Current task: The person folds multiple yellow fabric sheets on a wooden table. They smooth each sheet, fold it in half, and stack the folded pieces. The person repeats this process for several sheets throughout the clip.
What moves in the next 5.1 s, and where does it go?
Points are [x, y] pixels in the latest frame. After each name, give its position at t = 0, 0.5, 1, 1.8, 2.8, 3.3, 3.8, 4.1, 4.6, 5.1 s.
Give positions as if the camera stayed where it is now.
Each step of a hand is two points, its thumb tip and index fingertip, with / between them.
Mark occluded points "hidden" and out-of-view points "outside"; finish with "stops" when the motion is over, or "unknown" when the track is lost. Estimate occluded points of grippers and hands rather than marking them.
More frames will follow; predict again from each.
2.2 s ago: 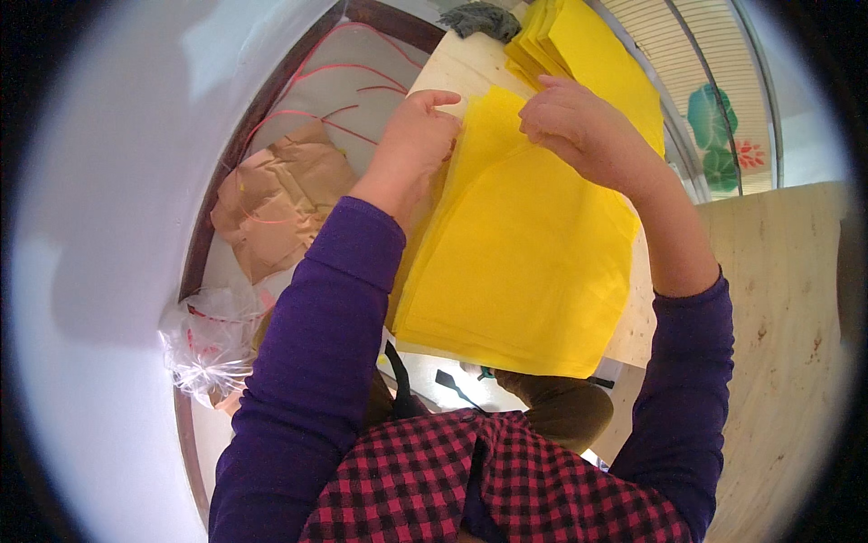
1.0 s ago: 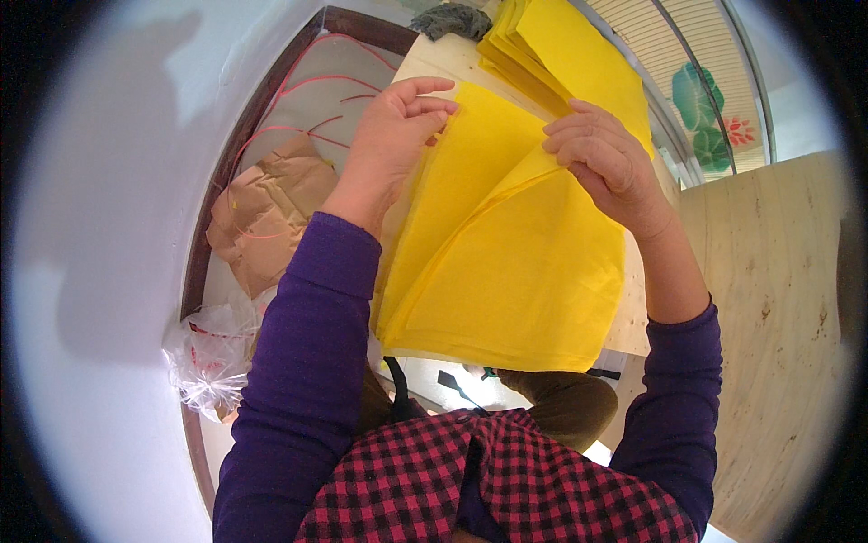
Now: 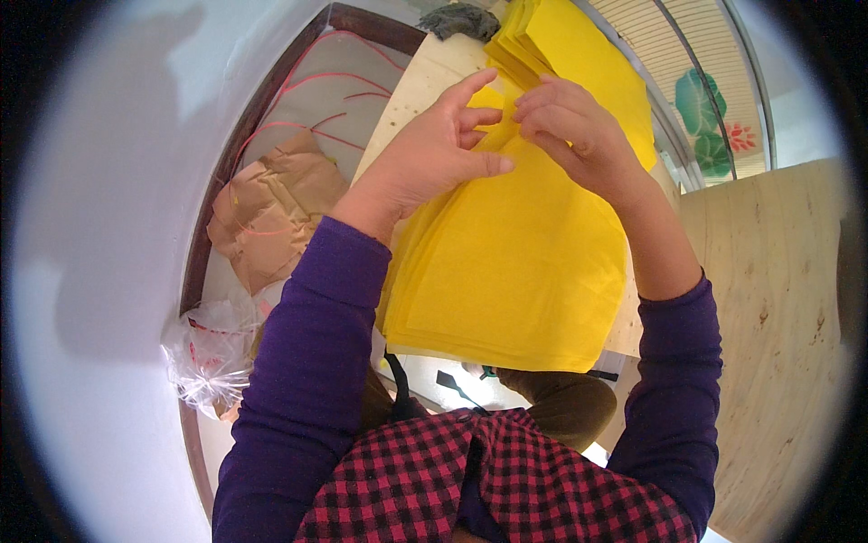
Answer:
stack of yellow fabric sheets: [510, 242] [511, 241] [510, 240] [510, 238] [504, 230] [506, 231] [517, 237] [517, 243] [540, 258] [526, 244]
left hand: [508, 167]/[494, 78] [492, 164]/[494, 82] [500, 164]/[503, 90] [490, 135]/[505, 85] [441, 109]/[446, 97] [452, 92]/[444, 89] [466, 94]/[468, 105] [461, 99]/[464, 115] [517, 219]/[535, 147] [497, 267]/[516, 214]
right hand: [531, 131]/[532, 129] [527, 129]/[513, 98] [542, 118]/[541, 101] [545, 127]/[536, 105] [513, 116]/[500, 97] [598, 126]/[596, 102] [653, 262]/[623, 248] [651, 256]/[621, 241] [601, 275]/[620, 234] [547, 278]/[582, 244]

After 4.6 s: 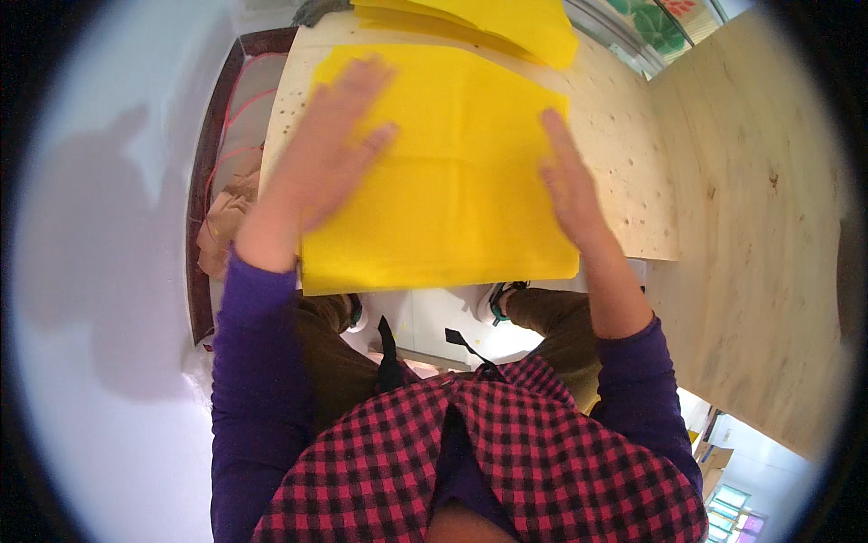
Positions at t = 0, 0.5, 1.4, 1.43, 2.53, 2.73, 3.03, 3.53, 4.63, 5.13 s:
stack of yellow fabric sheets: [445, 166] [447, 162] [446, 167] [447, 167] [441, 163] [440, 165] [438, 162] [437, 160] [447, 165] [487, 171]
left hand: [386, 134]/[378, 67] [418, 194]/[416, 136] [330, 119]/[331, 112] [328, 121]/[330, 113] [331, 116]/[329, 113] [335, 128]/[329, 125] [317, 119]/[323, 120] [327, 120]/[329, 116] [315, 118]/[325, 90] [460, 175]/[478, 144]
right hand: [534, 163]/[545, 116] [491, 191]/[519, 146] [557, 142]/[554, 138] [555, 147]/[552, 142] [539, 142]/[540, 135] [529, 160]/[529, 153] [540, 157]/[538, 151] [528, 156]/[527, 149] [592, 180]/[573, 169] [563, 224]/[571, 193]

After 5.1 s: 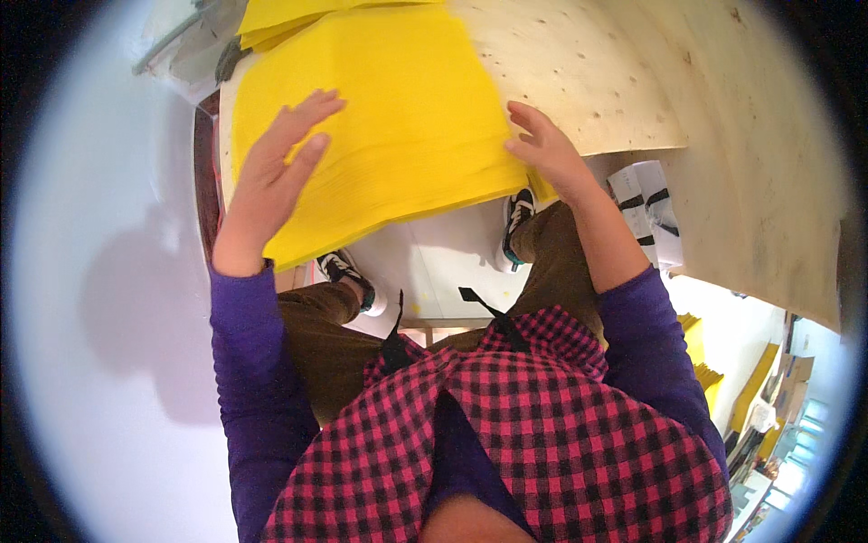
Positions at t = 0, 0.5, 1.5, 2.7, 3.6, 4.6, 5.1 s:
left hand: [321, 140]/[334, 107] [412, 158]/[412, 114] [414, 166]/[410, 119] [400, 141]/[407, 117] [420, 175]/[415, 119] unknown
right hand: [506, 139]/[510, 106] [481, 153]/[485, 108] [481, 124]/[476, 101] [481, 146]/[484, 88] [468, 104]/[474, 92] [490, 163]/[496, 102] [482, 136]/[478, 114]

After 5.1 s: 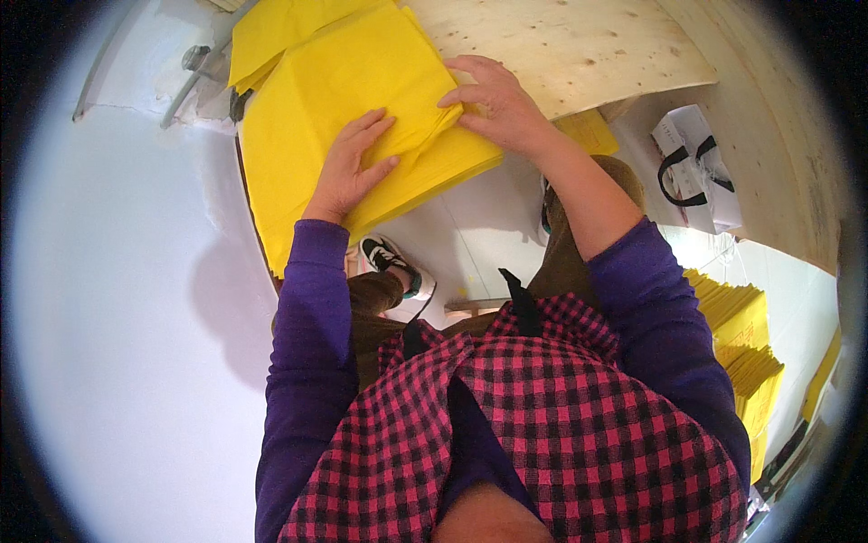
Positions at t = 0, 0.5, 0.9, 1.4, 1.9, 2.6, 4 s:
left hand: [398, 161]/[390, 120] [388, 155]/[383, 116] [385, 154]/[386, 119] [385, 155]/[388, 121] [386, 155]/[389, 121] [391, 157]/[391, 120] [381, 148]/[383, 115]
right hand: [459, 117]/[447, 98] [440, 90]/[443, 74] [491, 141]/[480, 121] [477, 133]/[477, 122] [485, 139]/[484, 130] [472, 123]/[475, 117] [479, 141]/[473, 131]

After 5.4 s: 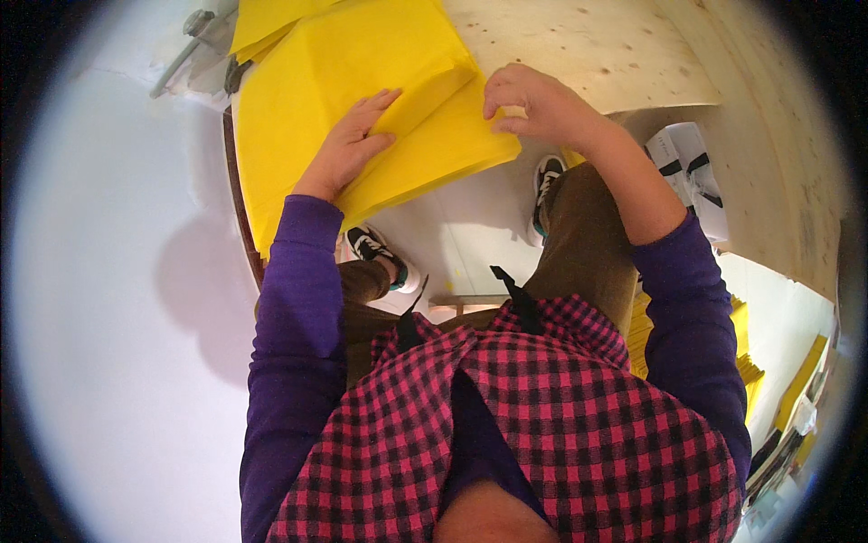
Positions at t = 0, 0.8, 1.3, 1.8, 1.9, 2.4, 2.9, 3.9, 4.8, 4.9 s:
left hand: [390, 137]/[396, 95] [389, 138]/[395, 94] [390, 138]/[397, 95] [389, 137]/[399, 94] [388, 137]/[398, 95] [393, 136]/[401, 105] [398, 136]/[403, 107] [398, 147]/[410, 110] [283, 225]/[270, 181] [273, 225]/[260, 182]
right hand: [498, 121]/[493, 109] [494, 117]/[497, 112] [502, 120]/[497, 116] [493, 105]/[492, 100] [492, 103]/[491, 99] [496, 107]/[494, 104] [482, 91]/[485, 86] [476, 108]/[451, 65] [470, 88]/[460, 76] [471, 87]/[462, 75]

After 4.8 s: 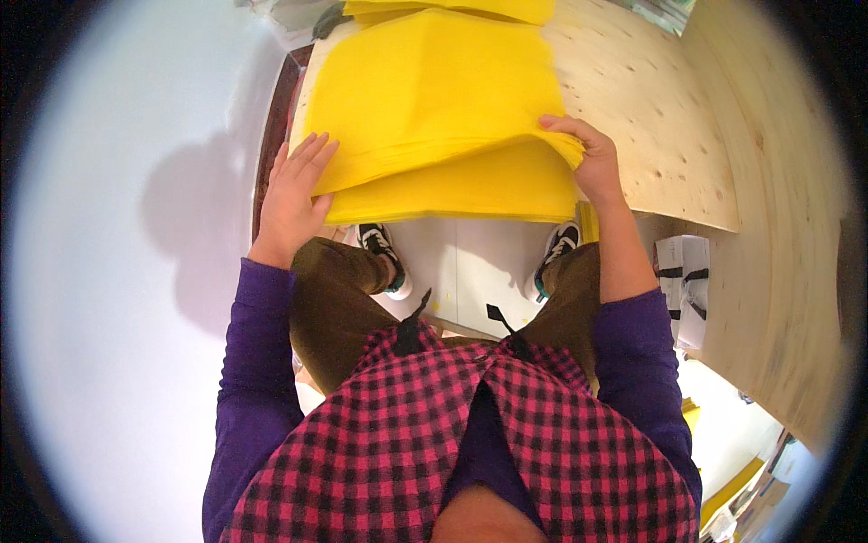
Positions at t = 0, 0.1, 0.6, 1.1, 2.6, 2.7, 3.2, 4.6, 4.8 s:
left hand: [324, 189]/[333, 141] [313, 185]/[321, 137] [315, 156]/[322, 136] [297, 152]/[304, 138] [312, 153]/[309, 166] [312, 154]/[307, 167] [311, 152]/[303, 167] [494, 175]/[491, 130] [457, 149]/[436, 108]
right hand: [549, 143]/[546, 130] [550, 142]/[548, 129] [566, 136]/[562, 125] [581, 142]/[581, 134] [563, 134]/[568, 131] [564, 135]/[570, 130] [478, 142]/[493, 99] [470, 140]/[504, 100] [467, 133]/[506, 98]

